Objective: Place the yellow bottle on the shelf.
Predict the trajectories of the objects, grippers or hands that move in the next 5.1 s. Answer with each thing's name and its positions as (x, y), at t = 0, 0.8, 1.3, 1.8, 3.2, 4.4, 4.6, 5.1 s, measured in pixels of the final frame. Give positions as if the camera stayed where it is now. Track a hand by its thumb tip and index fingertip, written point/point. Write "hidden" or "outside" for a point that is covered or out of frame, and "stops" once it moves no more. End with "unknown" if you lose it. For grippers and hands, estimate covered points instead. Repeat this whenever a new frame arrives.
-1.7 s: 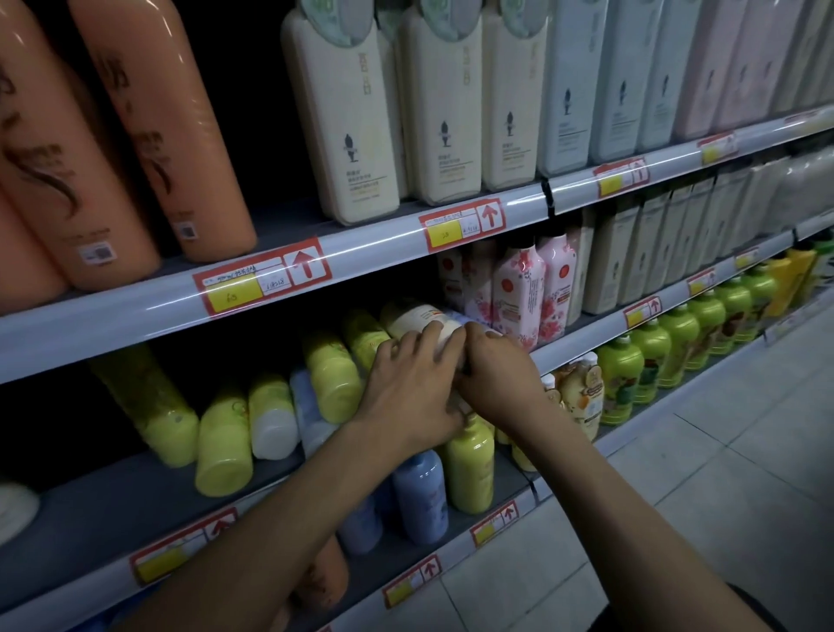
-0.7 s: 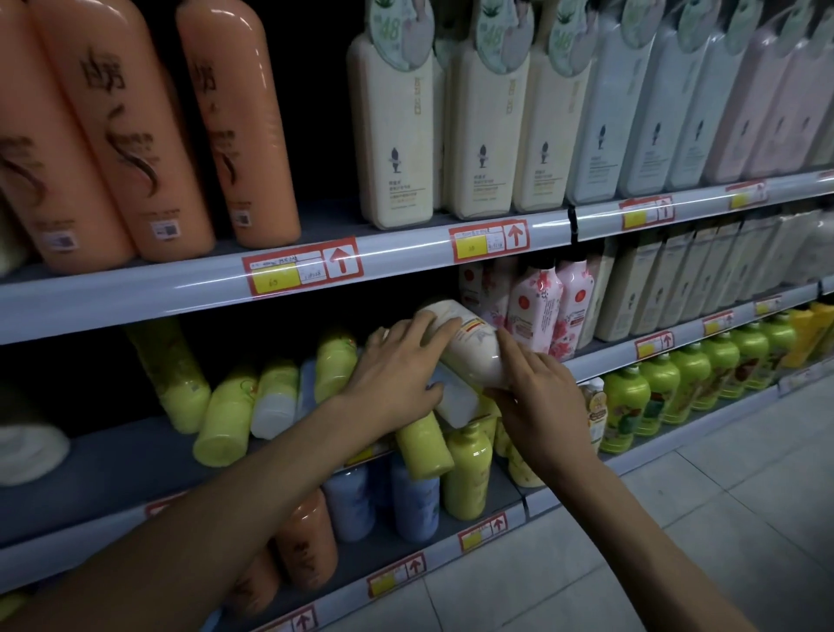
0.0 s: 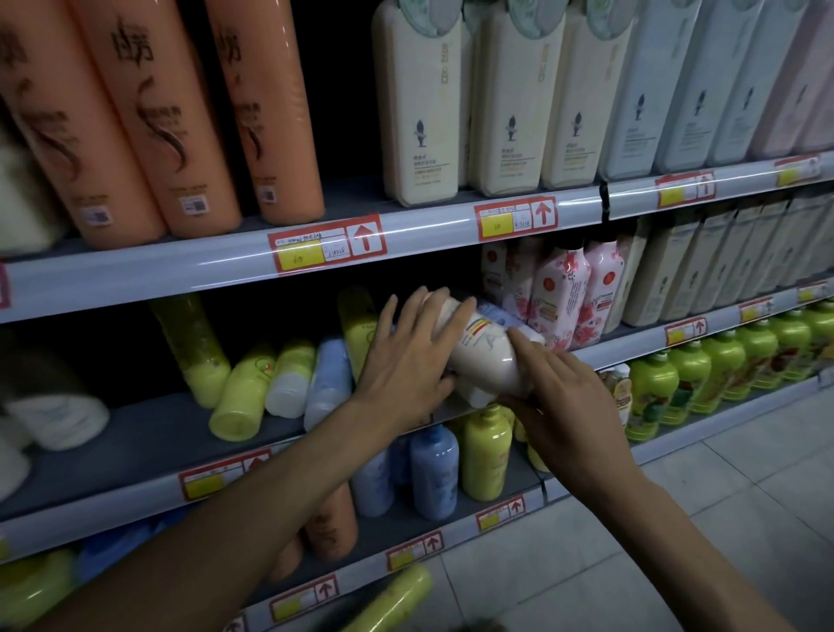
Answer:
white bottle with grey neck: (480, 349) (329, 364) (144, 428) (80, 410) (54, 413) stops
yellow bottle with white cap: (391, 602) (391, 602) (391, 602) (391, 602) (391, 602) (391, 602) (374, 620) outside
left hand: (448, 378)/(461, 301) (321, 443)/(302, 374) (126, 506)/(96, 438) (49, 473)/outside (25, 502)/outside outside outside outside
right hand: (509, 399)/(515, 331) (304, 442)/(325, 396) (157, 513)/(137, 449) (23, 507)/(60, 450) (69, 514)/(111, 416) outside outside outside

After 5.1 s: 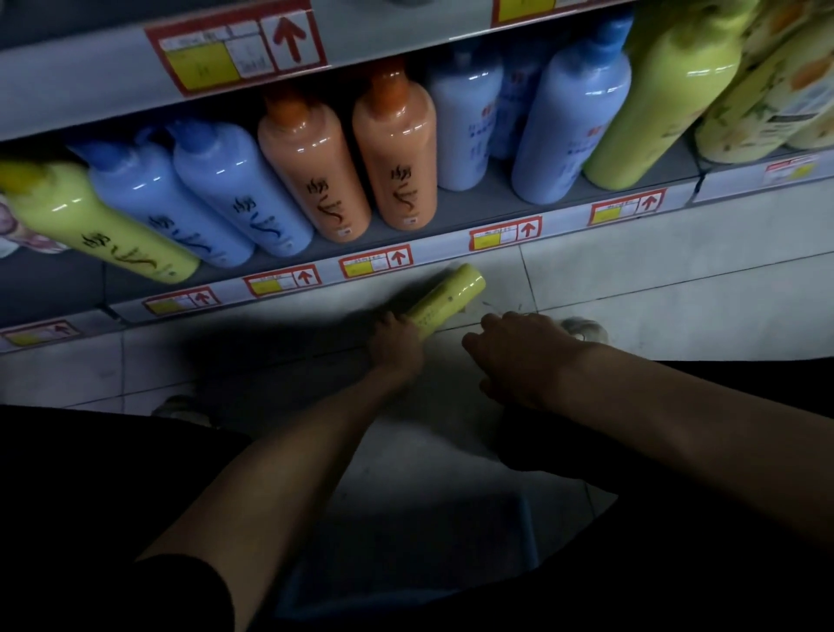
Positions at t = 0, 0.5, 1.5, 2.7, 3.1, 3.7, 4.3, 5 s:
yellow bottle with white cap: (438, 306) (418, 334) (221, 148) outside outside outside outside outside
left hand: (414, 341)/(398, 322) (411, 335)/(382, 333) (72, 161)/(137, 173) outside outside outside outside outside
right hand: (484, 370)/(476, 341) (473, 374)/(472, 335) (297, 186)/(299, 57) outside outside outside outside outside

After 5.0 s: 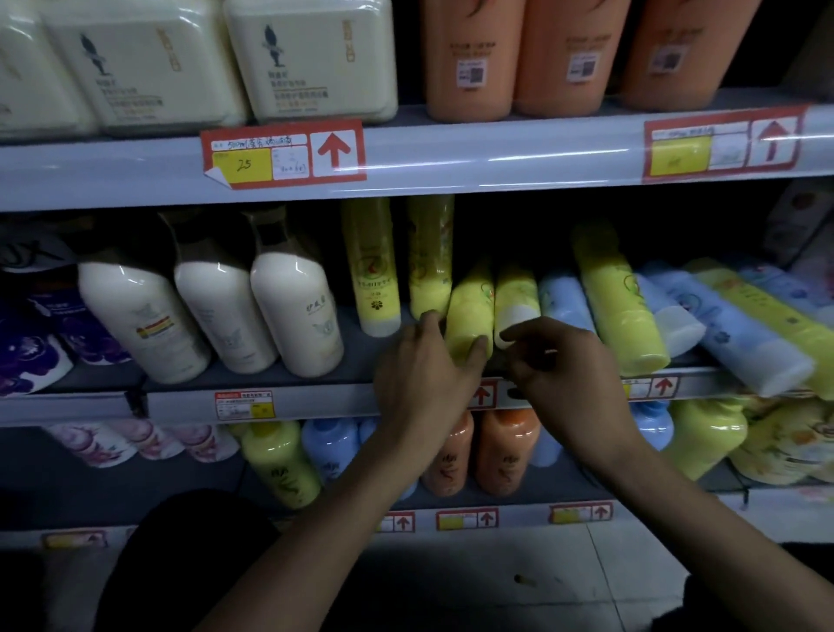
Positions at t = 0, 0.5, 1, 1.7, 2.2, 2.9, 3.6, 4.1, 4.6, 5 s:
yellow bottle with white cap: (470, 313) (473, 311) (473, 342) (397, 313) (406, 282) (395, 286) (395, 294) stops
yellow bottle with white cap: (516, 302) (516, 302) (516, 302) (516, 302) (516, 302) (516, 302) (490, 304) (486, 329) (512, 363) (538, 304)
left hand: (485, 336)/(446, 322) (490, 317)/(469, 350) (445, 346)/(436, 403) (360, 326)/(371, 316) (375, 349)/(371, 308) (387, 343)/(375, 302) (420, 367)/(428, 346) (479, 346)/(503, 370) (529, 408)/(511, 388) (493, 378)/(471, 309)
right hand: (516, 355)/(505, 336) (525, 345)/(514, 336) (512, 352)/(528, 287) (426, 342)/(435, 277) (382, 335)/(407, 299) (388, 337)/(412, 305) (489, 348)/(522, 340) (493, 379)/(542, 390) (523, 388)/(525, 392) (484, 365)/(505, 349)

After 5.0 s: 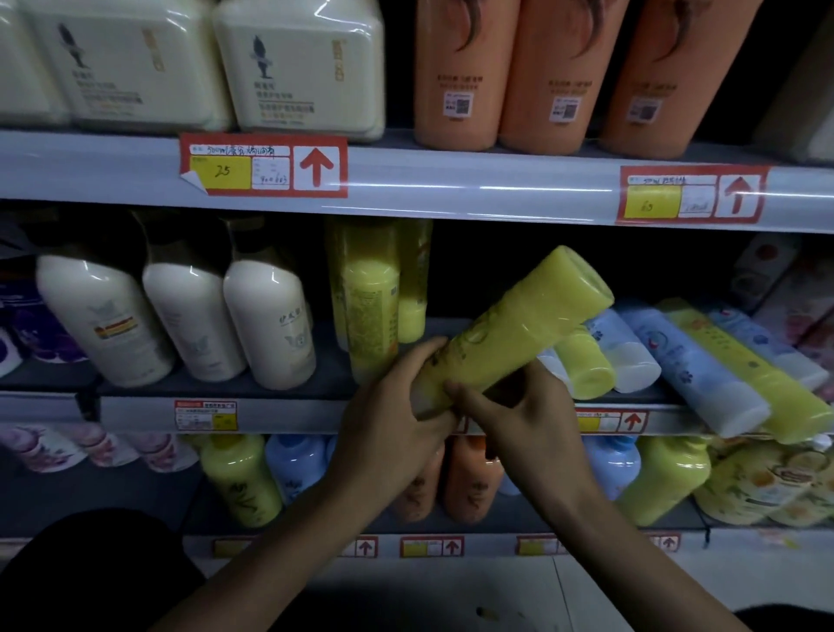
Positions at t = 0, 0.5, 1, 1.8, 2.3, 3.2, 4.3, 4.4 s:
yellow bottle with white cap: (511, 331) (443, 296) (426, 301) stops
yellow bottle with white cap: (582, 360) (582, 360) (582, 360) (575, 340) (581, 347) (629, 353) (579, 368) (574, 351)
left hand: (462, 403)/(444, 331) (415, 388)/(406, 328) (418, 387)/(414, 336) (570, 397)/(557, 354) (552, 406)/(543, 355) (562, 384)/(565, 353) (521, 381)/(539, 314) (525, 371)/(524, 305)
right hand: (453, 389)/(476, 374) (414, 343)/(439, 326) (423, 357)/(439, 327) (586, 362)/(613, 353) (579, 362)/(614, 371) (640, 378)/(633, 415) (659, 409)/(606, 400) (660, 398)/(606, 383)

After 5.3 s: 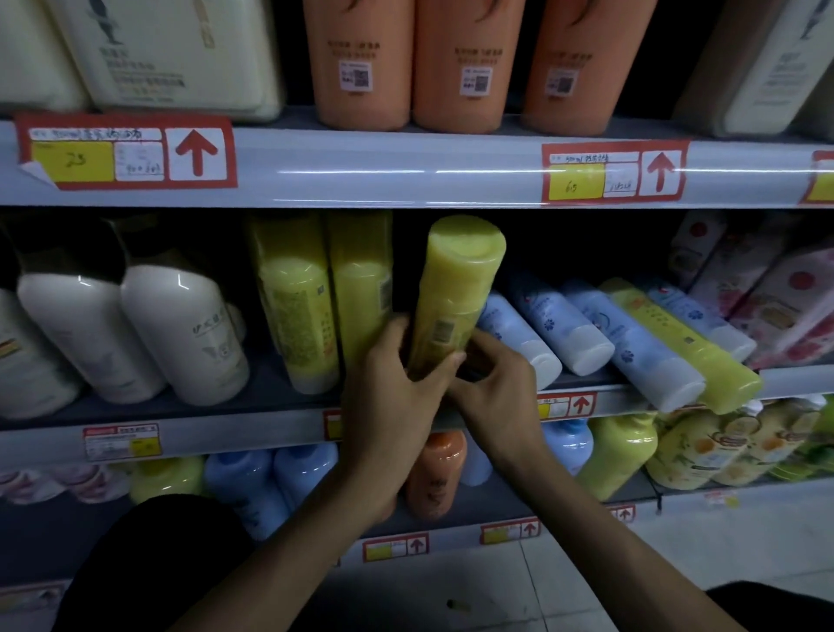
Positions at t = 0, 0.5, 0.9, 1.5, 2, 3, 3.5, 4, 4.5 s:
yellow bottle with white cap: (452, 300) (431, 275) (411, 270) (407, 279) stops
yellow bottle with white cap: (682, 344) (682, 344) (682, 344) (682, 344) (682, 344) (697, 350) (760, 342) (702, 359) (596, 356)
left hand: (461, 352)/(434, 322) (402, 379)/(403, 347) (391, 384)/(399, 355) (413, 395)/(410, 355) (523, 414)/(509, 354) (560, 380)/(554, 323) (593, 382)/(590, 324) (580, 375)/(552, 304) (533, 390)/(514, 329)
right hand: (436, 367)/(438, 341) (403, 321)/(418, 304) (391, 309)/(408, 314) (435, 347)/(458, 292) (640, 379)/(663, 337) (730, 369)/(729, 382) outside/(814, 385) (795, 402)/(772, 388) (652, 362)/(697, 313)

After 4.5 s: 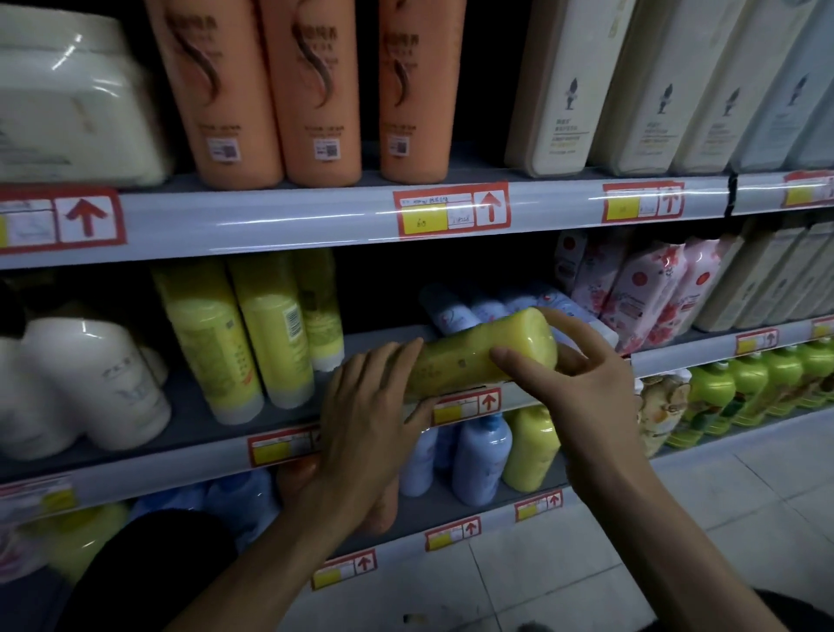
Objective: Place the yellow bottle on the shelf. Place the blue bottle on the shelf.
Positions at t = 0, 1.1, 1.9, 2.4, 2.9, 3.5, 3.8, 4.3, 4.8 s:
yellow bottle with white cap: (472, 356) (352, 312) (336, 324) stops
light blue bottle with white cap: (450, 313) (450, 313) (450, 313) (450, 313) (472, 330) (460, 331) (451, 335) (481, 329) (489, 301)
left hand: (431, 393)/(410, 341) (344, 371)/(326, 342) (364, 408)/(354, 380) (462, 419)/(450, 378) (492, 370)/(469, 346) (483, 327)/(464, 361) (468, 331)/(453, 362) (480, 380)/(462, 350) (453, 360)/(438, 320)
right hand: (499, 354)/(531, 312) (335, 335)/(347, 320) (366, 378)/(384, 326) (484, 398)/(491, 349) (500, 373)/(509, 345) (502, 372)/(488, 354) (495, 367)/(482, 354) (473, 350)/(478, 367) (458, 352)/(464, 328)

